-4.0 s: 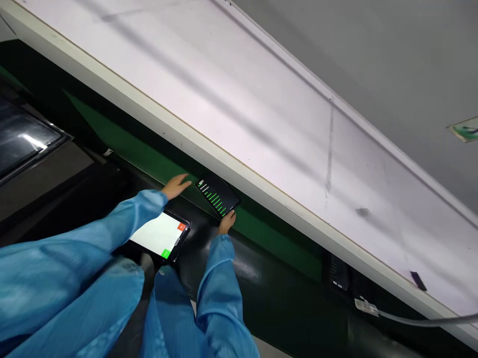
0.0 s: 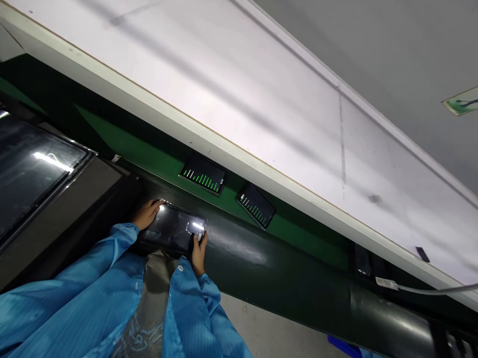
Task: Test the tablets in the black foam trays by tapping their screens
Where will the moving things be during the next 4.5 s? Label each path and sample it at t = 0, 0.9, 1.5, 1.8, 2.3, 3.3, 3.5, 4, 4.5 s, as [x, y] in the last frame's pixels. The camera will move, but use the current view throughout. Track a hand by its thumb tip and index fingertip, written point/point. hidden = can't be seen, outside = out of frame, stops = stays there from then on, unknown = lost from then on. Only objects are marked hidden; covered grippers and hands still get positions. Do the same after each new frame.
left hand: [161, 207]/[161, 202] [148, 217]/[147, 213] [149, 221]/[148, 215] [148, 228]/[147, 220] [147, 225]/[146, 220] unknown
right hand: [197, 235]/[205, 230] [179, 244]/[183, 235] [193, 237]/[197, 231] [194, 238]/[199, 231] [197, 236]/[199, 233] [198, 235]/[199, 233] [198, 235]/[199, 233] [192, 238]/[198, 232] [192, 238]/[198, 232]

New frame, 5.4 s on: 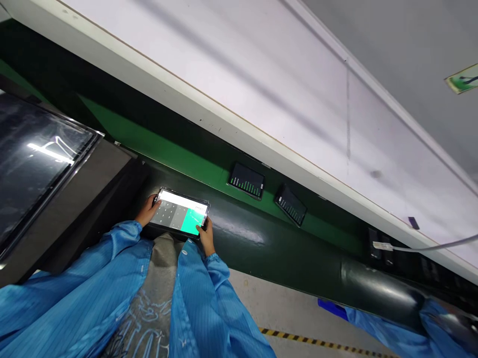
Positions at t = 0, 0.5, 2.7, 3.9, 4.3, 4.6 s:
black tablet: [180, 214] [179, 214] [204, 174] [209, 166] [219, 168] [219, 168]
left hand: [162, 199]/[159, 195] [161, 201]/[159, 195] [197, 145]/[194, 141] [187, 159]/[184, 155] [169, 195]/[168, 193] [171, 195]/[169, 195]

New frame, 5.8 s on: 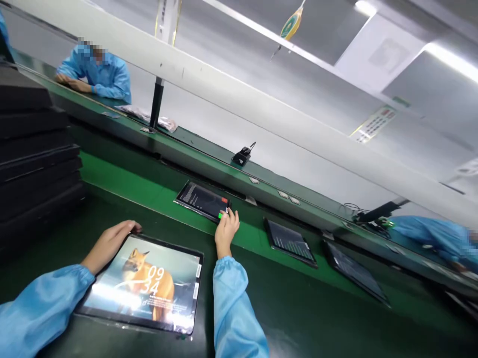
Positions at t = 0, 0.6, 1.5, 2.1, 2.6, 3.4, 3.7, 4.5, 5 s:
black tablet: [143, 283] [140, 283] [148, 286] [149, 281] [148, 282] [152, 279] [152, 280] [151, 278] [148, 281]
left hand: [135, 221]/[139, 229] [135, 220]/[142, 225] [145, 227]/[148, 232] [133, 229]/[135, 219] [113, 275]/[123, 241] [112, 287]/[120, 252] [114, 287]/[121, 252] [106, 279]/[112, 253] [105, 276]/[113, 255]
right hand: [224, 214]/[217, 210] [241, 218]/[230, 220] [205, 259]/[211, 244] [224, 252]/[228, 242] [179, 281]/[190, 249] [203, 266]/[206, 253] [202, 266]/[207, 252] [195, 283]/[203, 259] [194, 289]/[205, 255]

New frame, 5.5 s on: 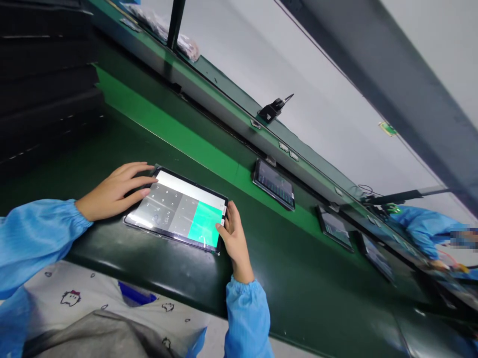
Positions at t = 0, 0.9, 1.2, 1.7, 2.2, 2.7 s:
left hand: [148, 189]/[157, 181] [130, 165]/[145, 160] [143, 176]/[148, 160] [153, 191]/[155, 167] [158, 202]/[158, 171] [154, 192]/[157, 170]

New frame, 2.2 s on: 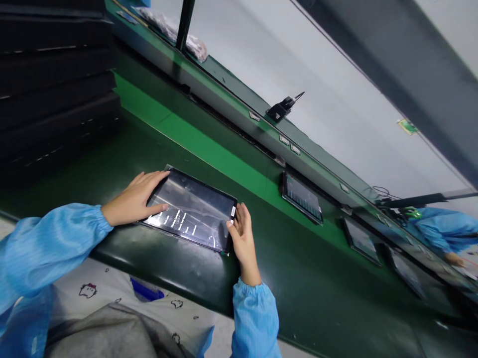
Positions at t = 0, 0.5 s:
left hand: [169, 203]/[169, 173] [165, 193]/[168, 172]

